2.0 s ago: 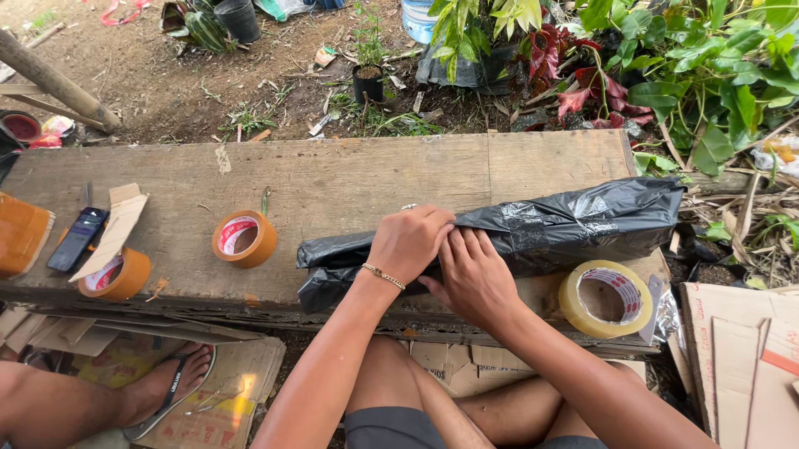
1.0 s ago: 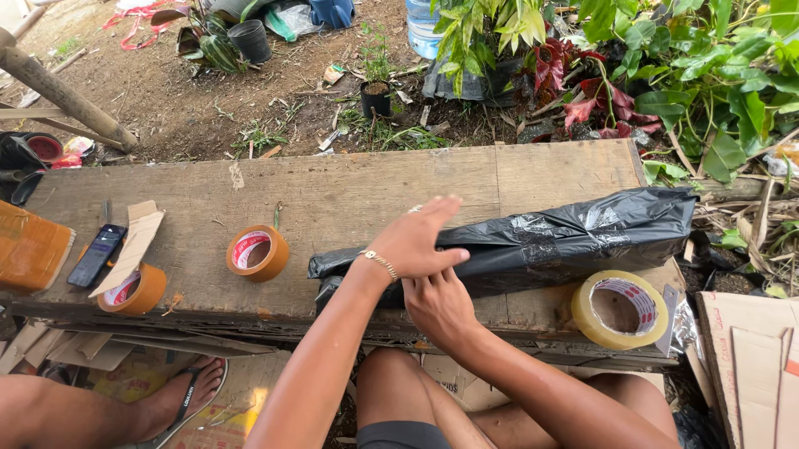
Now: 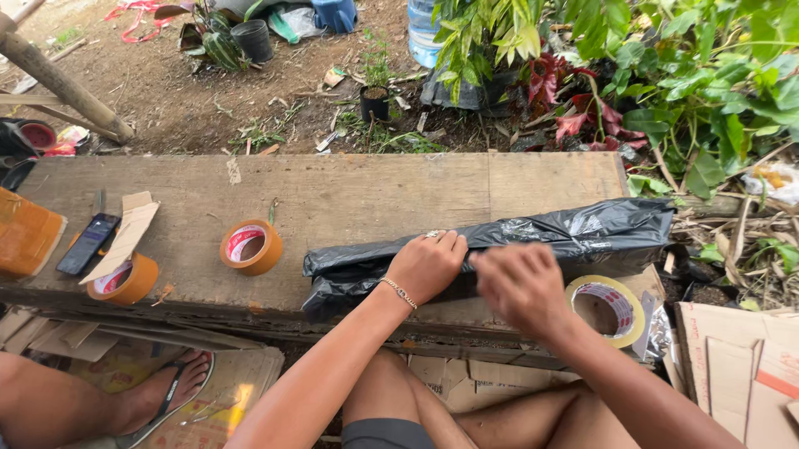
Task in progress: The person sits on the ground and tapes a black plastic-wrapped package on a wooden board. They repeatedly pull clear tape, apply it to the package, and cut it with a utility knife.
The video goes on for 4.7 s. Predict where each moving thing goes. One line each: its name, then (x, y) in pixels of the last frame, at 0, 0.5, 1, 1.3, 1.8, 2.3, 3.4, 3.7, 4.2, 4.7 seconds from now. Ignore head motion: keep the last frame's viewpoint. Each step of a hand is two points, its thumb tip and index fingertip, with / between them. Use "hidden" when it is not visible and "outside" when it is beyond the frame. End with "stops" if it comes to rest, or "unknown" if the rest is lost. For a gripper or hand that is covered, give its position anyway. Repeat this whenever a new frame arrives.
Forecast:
clear tape roll: (605, 309) (605, 309) (605, 309) (605, 309) (605, 309) (515, 326) (457, 336) (468, 324) (471, 310) (475, 323)
left hand: (453, 255)/(453, 245) (448, 248)/(450, 238) (453, 268)/(450, 248) (458, 276)/(451, 249) (455, 288)/(451, 252) (438, 266)/(442, 233) (435, 262)/(432, 256) (445, 220)/(444, 217) (452, 226)/(453, 201) (455, 239)/(450, 211)
right hand: (483, 273)/(476, 256) (473, 260)/(467, 246) (518, 329)/(517, 311) outside/(555, 434) (602, 358)/(604, 318) (532, 367)/(545, 342) (443, 355)/(452, 347) (459, 328)/(473, 324) (472, 338)/(514, 310) (474, 347)/(522, 313)

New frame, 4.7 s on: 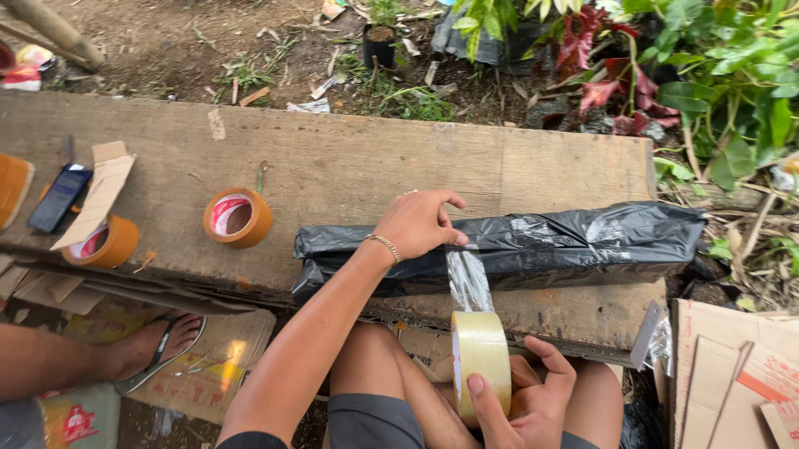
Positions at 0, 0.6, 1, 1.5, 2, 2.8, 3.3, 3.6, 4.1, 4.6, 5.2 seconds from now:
clear tape roll: (481, 365) (480, 368) (480, 364) (478, 363) (479, 363) (482, 366) (480, 372) (473, 370) (469, 369) (467, 365) (464, 365)
left hand: (463, 244)/(460, 209) (476, 226)/(457, 183) (445, 193)/(437, 160) (454, 338)/(473, 322) (486, 311)/(504, 275) (434, 280)/(432, 258) (433, 280)/(415, 253) (435, 280)/(416, 254) (417, 284)/(383, 265) (508, 330)/(497, 237) (444, 335)/(435, 322)
right hand: (476, 376)/(532, 341) (474, 378)/(537, 329) (478, 378)/(537, 326) (478, 375)/(537, 317) (480, 376)/(538, 320) (488, 375)/(543, 326) (485, 389)/(536, 343) (475, 392)/(520, 349) (468, 391)/(512, 350) (459, 394)/(503, 353) (465, 385)/(495, 345)

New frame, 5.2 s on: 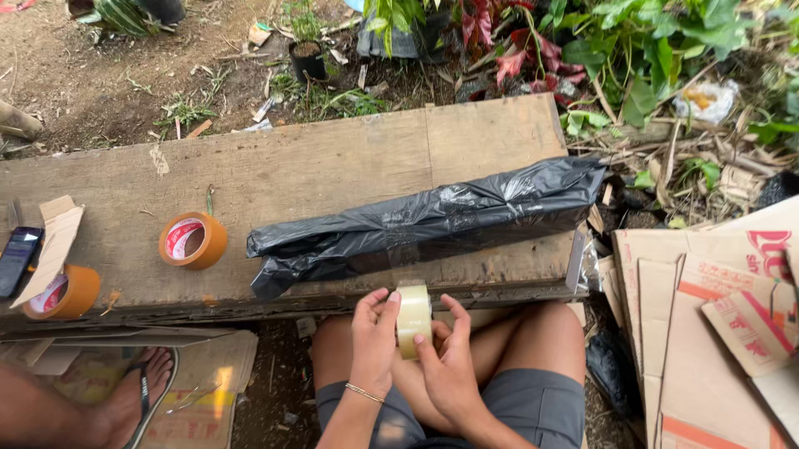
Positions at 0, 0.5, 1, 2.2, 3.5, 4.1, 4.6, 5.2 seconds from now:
clear tape roll: (413, 319) (416, 318) (412, 328) (412, 327) (409, 334) (387, 371) (433, 377) (549, 274)
utility knife blade: (576, 259) (577, 256) (589, 255) hidden hidden hidden (503, 293) (503, 293)
left hand: (393, 298)/(387, 291) (400, 290)/(407, 274) (399, 288)/(409, 275) (406, 289)/(416, 281) (407, 299)/(419, 288) (391, 342)/(406, 329) (433, 373)/(424, 337) (410, 382)/(401, 354)
right hand: (418, 337)/(441, 298) (558, 267)/(609, 254) (586, 279)/(593, 272) (435, 268)/(418, 258) (390, 248)/(391, 190) (396, 271)/(384, 197) (438, 399)/(447, 368) (586, 304)/(563, 289)

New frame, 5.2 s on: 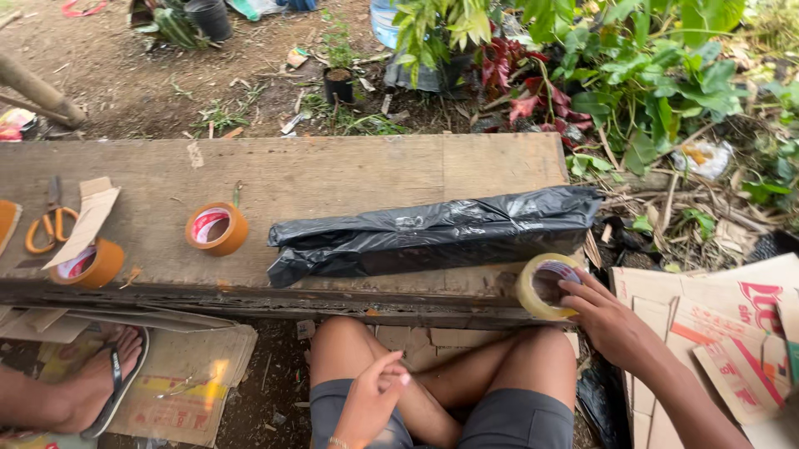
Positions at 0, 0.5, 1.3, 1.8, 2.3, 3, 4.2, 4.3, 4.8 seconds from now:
clear tape roll: (551, 287) (554, 280) (554, 280) (554, 280) (530, 303) (471, 335) (457, 305) (471, 304) (491, 266)
left hand: (406, 378)/(400, 353) (442, 276)/(437, 186) (444, 259)/(455, 210) (444, 258)/(452, 230) (454, 309)/(455, 276) (464, 359)/(451, 315) (449, 224)/(448, 222) (458, 208)/(456, 208) (470, 192)/(466, 195)
right hand: (583, 320)/(563, 303) (456, 266)/(464, 190) (487, 246)/(467, 213) (510, 268)/(517, 241) (528, 343)/(536, 320) (473, 379)/(485, 351) (446, 342)/(470, 309) (453, 334)/(485, 298) (482, 286)/(532, 267)

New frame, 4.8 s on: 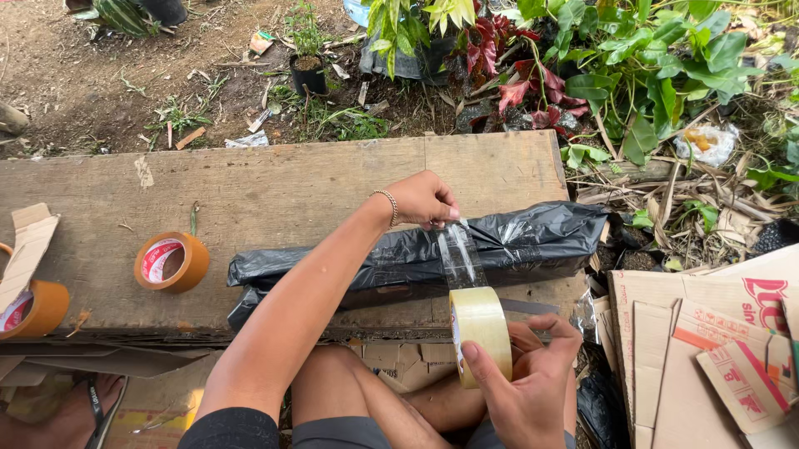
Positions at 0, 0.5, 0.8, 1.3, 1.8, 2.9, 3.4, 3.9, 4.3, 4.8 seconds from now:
clear tape roll: (479, 334) (475, 317) (474, 316) (471, 323) (471, 331) (464, 337) (460, 334) (466, 340) (463, 337) (475, 356)
left hand: (456, 216)/(452, 219) (450, 218)/(448, 216) (450, 220)/(449, 219) (467, 217)/(456, 230) (425, 285)/(428, 220) (435, 303)/(432, 234) (502, 252)/(488, 208) (516, 293)/(542, 249) (459, 327)/(435, 307) (465, 317)/(467, 317)
right hand: (471, 348)/(527, 321) (467, 317)/(521, 290) (467, 317)/(520, 288) (462, 324)/(517, 287) (468, 334)/(522, 287) (473, 347)/(512, 311) (464, 351)/(504, 313) (469, 354)/(509, 317) (487, 351)/(496, 331) (534, 322)/(543, 310)

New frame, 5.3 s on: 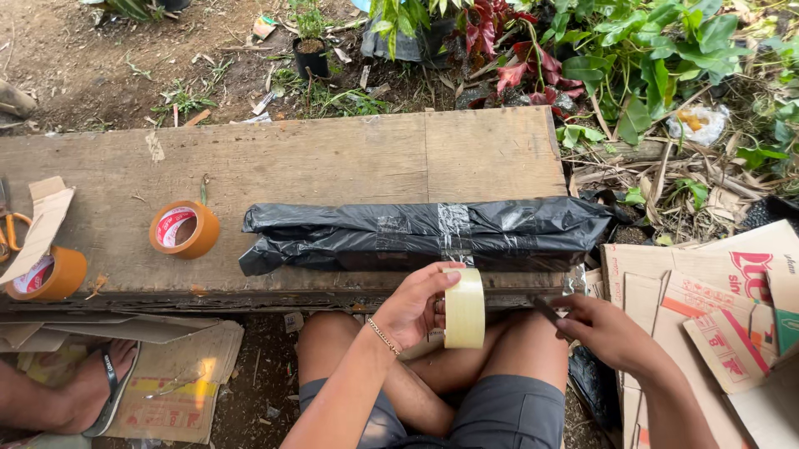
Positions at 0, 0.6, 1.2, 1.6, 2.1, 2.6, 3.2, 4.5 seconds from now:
clear tape roll: (463, 307) (466, 312) (455, 310) (446, 308) (452, 317) (360, 421) (356, 418) (374, 415)
utility knife blade: (547, 311) hidden hidden (528, 399) (540, 417) stops
left hand: (455, 271)/(465, 269) (460, 294)/(466, 276) (458, 302)/(465, 276) (448, 301)/(464, 273) (451, 310)/(463, 278) (343, 410)/(381, 384) (335, 397)/(377, 375) (356, 402)/(384, 377)
right hand: (554, 321)/(545, 299) (510, 284)/(487, 256) (539, 304)/(537, 297) (548, 402)/(547, 401) (440, 264)/(452, 204) (420, 282)/(420, 204) (412, 284)/(407, 204) (556, 240)/(551, 232)

